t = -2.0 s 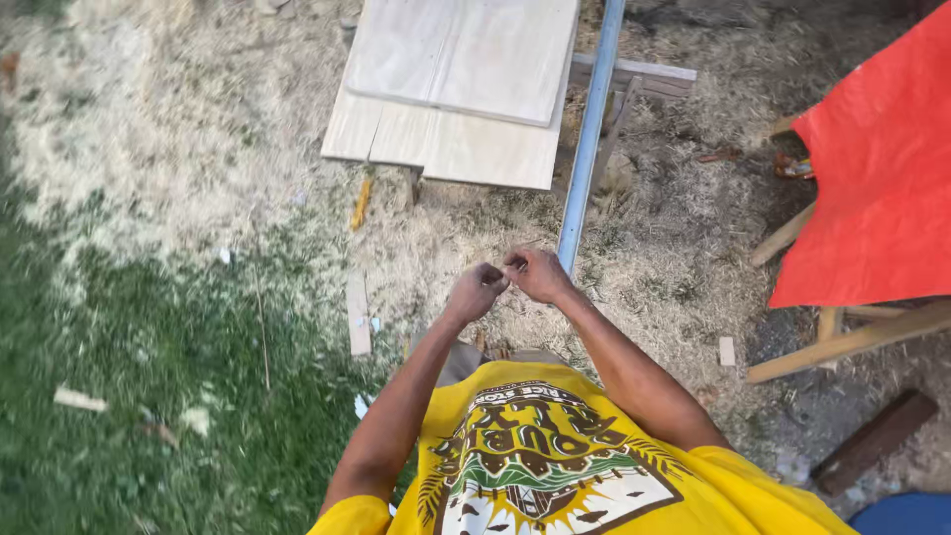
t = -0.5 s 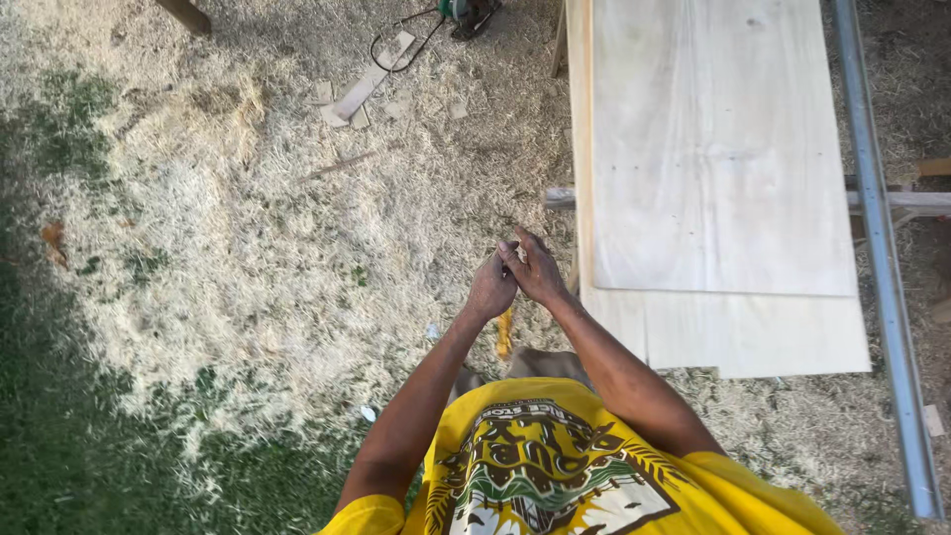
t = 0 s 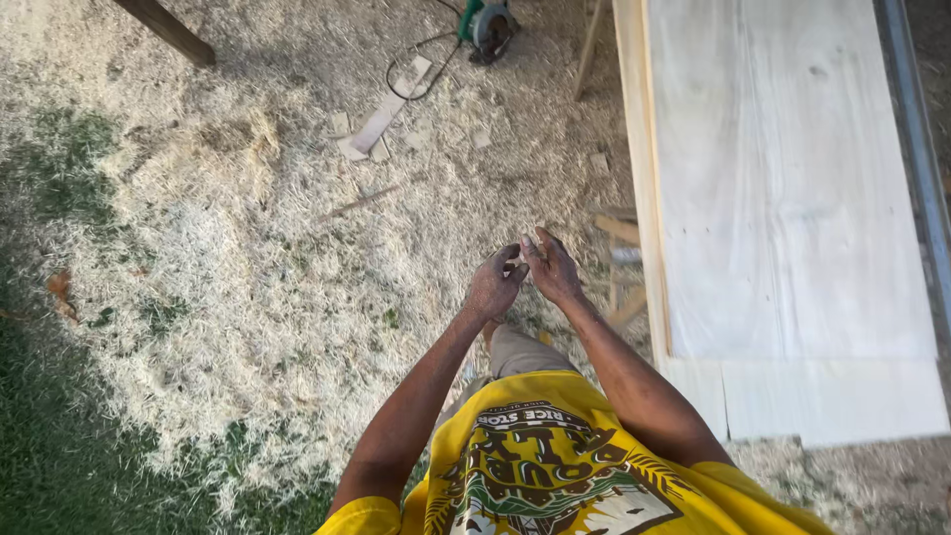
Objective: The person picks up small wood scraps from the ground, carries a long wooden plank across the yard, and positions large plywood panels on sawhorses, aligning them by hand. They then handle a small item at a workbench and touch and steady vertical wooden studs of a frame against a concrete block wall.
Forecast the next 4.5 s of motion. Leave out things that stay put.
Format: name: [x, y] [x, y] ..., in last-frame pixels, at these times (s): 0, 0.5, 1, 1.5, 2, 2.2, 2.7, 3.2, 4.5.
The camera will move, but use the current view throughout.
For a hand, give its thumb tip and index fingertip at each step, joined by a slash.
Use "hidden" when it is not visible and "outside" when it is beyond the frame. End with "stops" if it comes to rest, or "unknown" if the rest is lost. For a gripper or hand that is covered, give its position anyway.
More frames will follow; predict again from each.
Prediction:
left hand: [525, 267]/[518, 246] [497, 120]/[491, 111] outside outside outside outside outside outside outside
right hand: [523, 238]/[539, 223] [492, 85]/[506, 80] outside outside outside outside outside outside outside

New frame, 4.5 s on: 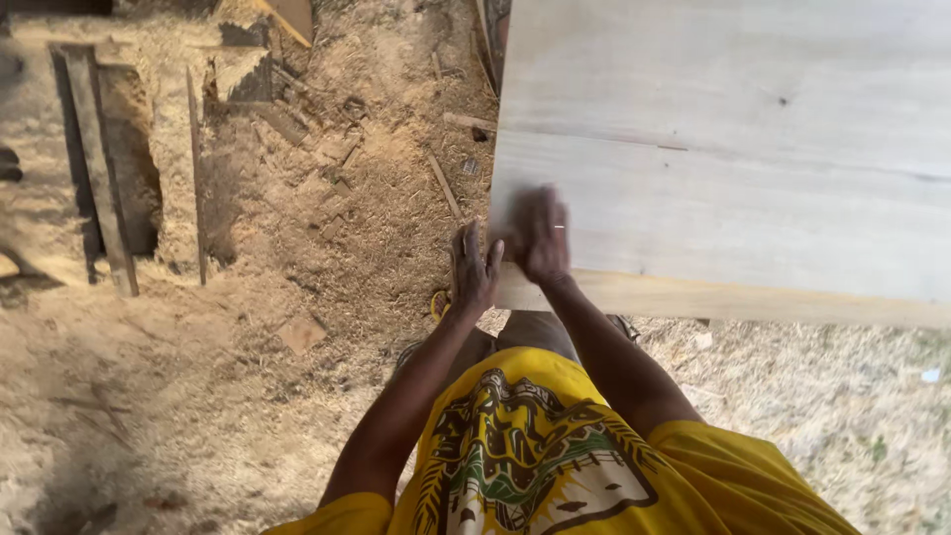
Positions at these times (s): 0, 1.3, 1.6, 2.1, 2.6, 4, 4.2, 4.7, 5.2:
large pale wooden panel: [750, 156] [816, 189] [766, 174] [744, 176] [743, 169] [708, 208] [708, 216] [712, 215] [700, 214]
left hand: [499, 241]/[473, 217] [533, 223]/[518, 179] [530, 216]/[537, 170] [520, 192]/[541, 153] [557, 102]/[526, 80] [534, 177]/[526, 184] [529, 190]/[519, 194] [520, 197]/[507, 209] [534, 243]/[516, 248]
right hand: [505, 228]/[531, 186] [540, 253]/[534, 271] [544, 246]/[529, 263] [526, 245]/[506, 265] [525, 248]/[504, 251] [526, 331]/[516, 318] [529, 341]/[516, 326] [520, 332]/[527, 352] [529, 328]/[536, 354]

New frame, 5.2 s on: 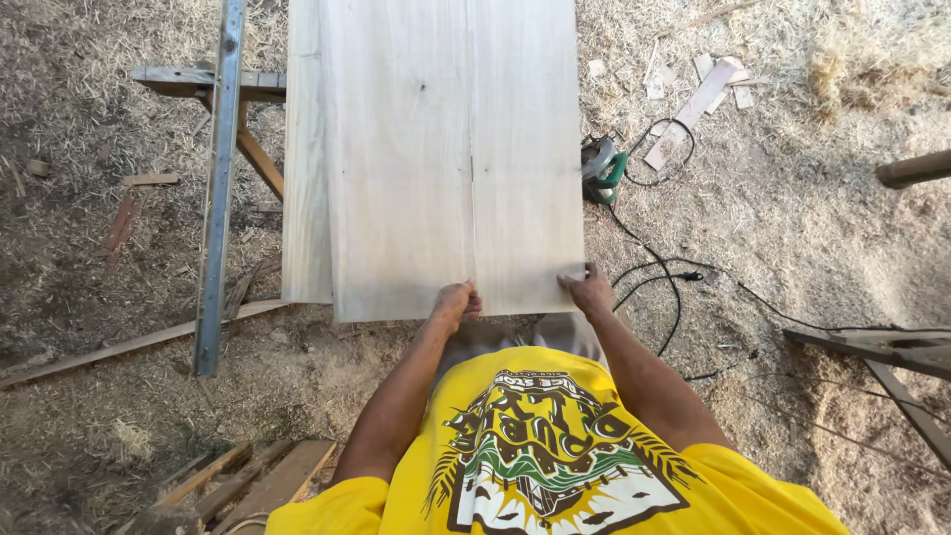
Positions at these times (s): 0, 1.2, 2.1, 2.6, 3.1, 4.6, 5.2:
large pale wooden panel: [453, 111] [409, 82] stops
left hand: [476, 275]/[481, 290] [629, 160]/[626, 171] [570, 32]/[565, 48] outside outside outside outside
right hand: [557, 276]/[585, 265] [683, 150]/[679, 157] outside outside outside outside outside

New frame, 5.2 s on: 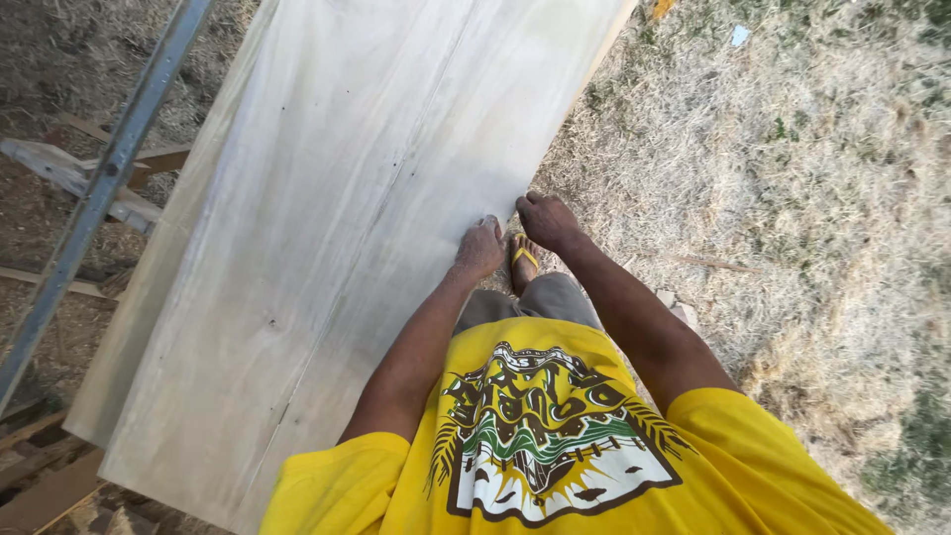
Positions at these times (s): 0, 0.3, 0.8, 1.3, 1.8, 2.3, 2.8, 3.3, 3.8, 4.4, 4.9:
left hand: [503, 235]/[497, 230] [498, 241]/[496, 231] [503, 246]/[494, 230] [499, 247]/[486, 217] [502, 251]/[487, 214] [503, 250]/[487, 214] [503, 250]/[487, 216] [500, 247]/[486, 212] [507, 250]/[486, 215] [504, 247]/[487, 213] [473, 245]/[450, 228]
right hand: [518, 213]/[519, 207] [539, 170]/[545, 173] [495, 227]/[500, 238] [502, 232]/[504, 233] [509, 196]/[525, 188] [505, 214]/[507, 223] [504, 220]/[509, 223] [493, 212]/[508, 224] [500, 229]/[502, 234] [556, 176]/[564, 190] [455, 218]/[449, 200]

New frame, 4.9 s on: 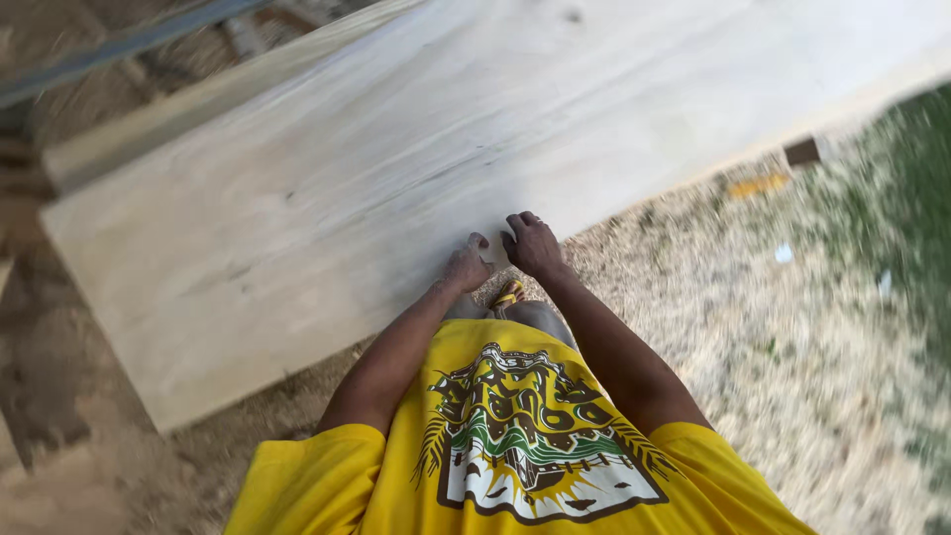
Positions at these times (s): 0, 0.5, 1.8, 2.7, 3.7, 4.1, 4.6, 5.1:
large pale wooden panel: [483, 141] [483, 141] [519, 127] [523, 143] [500, 138] [499, 125] [514, 113] [510, 115]
left hand: [494, 262]/[486, 237] [443, 255]/[422, 246] [479, 237]/[483, 238] [501, 258]/[507, 258] [494, 157]/[483, 166] [428, 58]/[402, 64] [452, 40]/[401, 30] [454, 59]/[408, 52]
right hand: [500, 230]/[505, 214] [441, 255]/[417, 205] [553, 229]/[500, 228] [549, 224]/[518, 198] [441, 46]/outside [439, 33]/outside [449, 23]/[459, 8] [450, 17]/[458, 15]

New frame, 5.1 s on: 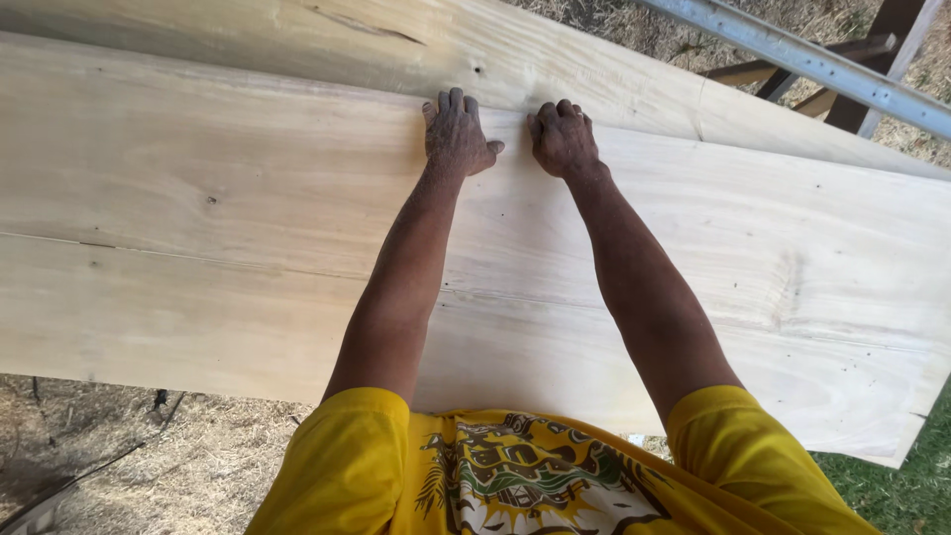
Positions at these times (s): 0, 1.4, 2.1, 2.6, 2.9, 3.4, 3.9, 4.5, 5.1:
large pale wooden panel: [498, 265] [500, 274] [547, 311] [530, 336] [533, 321] [498, 285] [524, 264] [621, 213] [675, 219]
left hand: [502, 146]/[465, 100] [457, 167]/[405, 134] [475, 222]/[408, 200] [459, 257]/[402, 244] [435, 248]/[378, 231] [388, 197]/[340, 182] [421, 132]/[418, 127] [458, 99]/[455, 95] [459, 97]/[448, 82]
right hand: [525, 114]/[537, 114] [462, 145]/[477, 131] [473, 211]/[481, 183] [449, 253]/[454, 221] [419, 245]/[429, 207] [378, 179]/[390, 151] [427, 153]/[423, 129] [462, 128]/[456, 96] [496, 104]/[515, 66]

